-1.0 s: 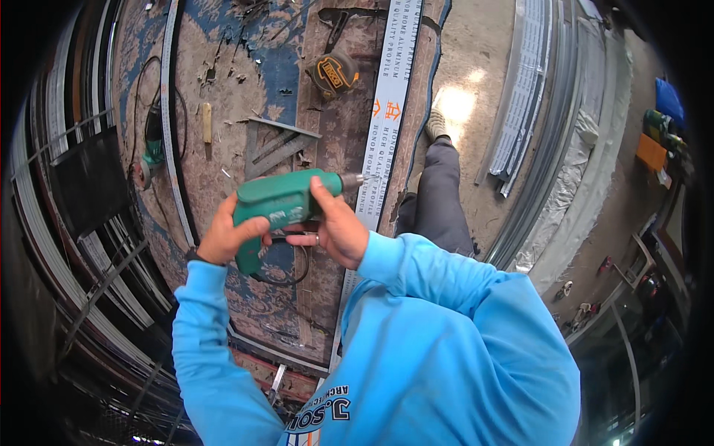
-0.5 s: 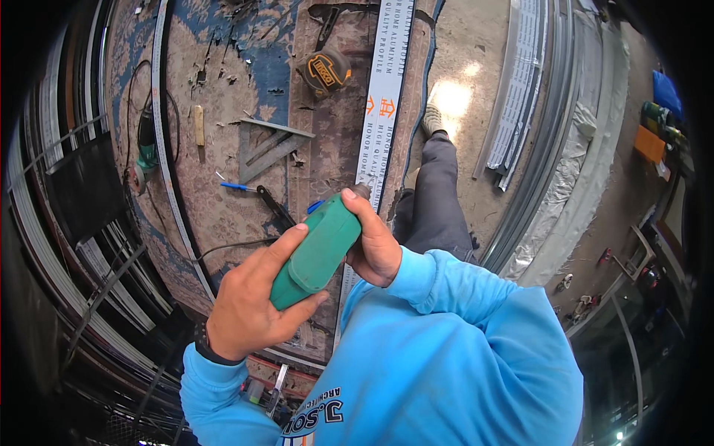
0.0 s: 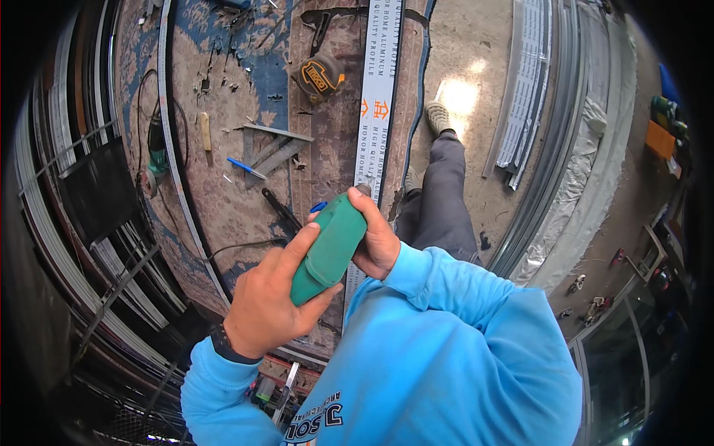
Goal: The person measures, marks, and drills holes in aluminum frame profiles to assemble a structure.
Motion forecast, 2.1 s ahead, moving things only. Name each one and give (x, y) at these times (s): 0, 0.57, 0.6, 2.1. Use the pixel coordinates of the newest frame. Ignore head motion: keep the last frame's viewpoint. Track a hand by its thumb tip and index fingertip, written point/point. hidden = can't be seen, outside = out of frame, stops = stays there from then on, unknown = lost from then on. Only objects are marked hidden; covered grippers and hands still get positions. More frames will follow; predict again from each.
green electric drill: (331, 243) (346, 255) (345, 255) (322, 250)
left hand: (325, 289)/(308, 225) (342, 307)/(332, 249) (342, 308)/(333, 250) (320, 298)/(301, 236)
right hand: (351, 187)/(319, 212) (362, 202)/(327, 220) (362, 203)/(327, 221) (346, 189)/(309, 216)

